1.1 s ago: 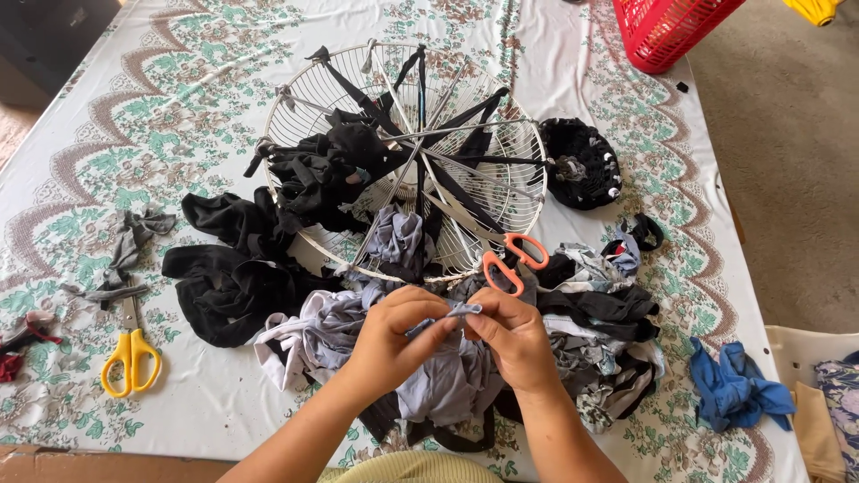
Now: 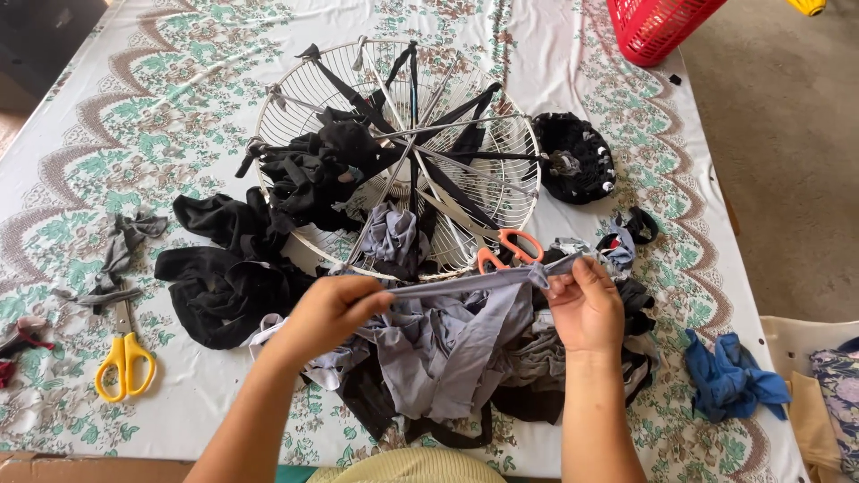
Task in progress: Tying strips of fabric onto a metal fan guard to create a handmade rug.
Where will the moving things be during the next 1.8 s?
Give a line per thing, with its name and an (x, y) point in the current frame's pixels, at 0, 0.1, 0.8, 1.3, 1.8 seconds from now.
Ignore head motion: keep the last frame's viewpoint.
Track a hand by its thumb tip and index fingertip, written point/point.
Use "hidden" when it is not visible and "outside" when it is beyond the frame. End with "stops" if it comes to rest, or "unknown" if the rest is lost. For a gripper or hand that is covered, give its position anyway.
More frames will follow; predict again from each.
lavender-gray fabric strip: (476, 280) (469, 278) (438, 305) (462, 235) (479, 224)
left hand: (390, 298)/(381, 312) (369, 293)/(358, 310) (438, 288)/(431, 290) (301, 239)/(303, 237) (342, 229)/(350, 219)
right hand: (582, 262)/(577, 266) (593, 260)/(588, 265) (434, 321)/(433, 317) (607, 251)/(607, 254) (602, 242)/(600, 239)

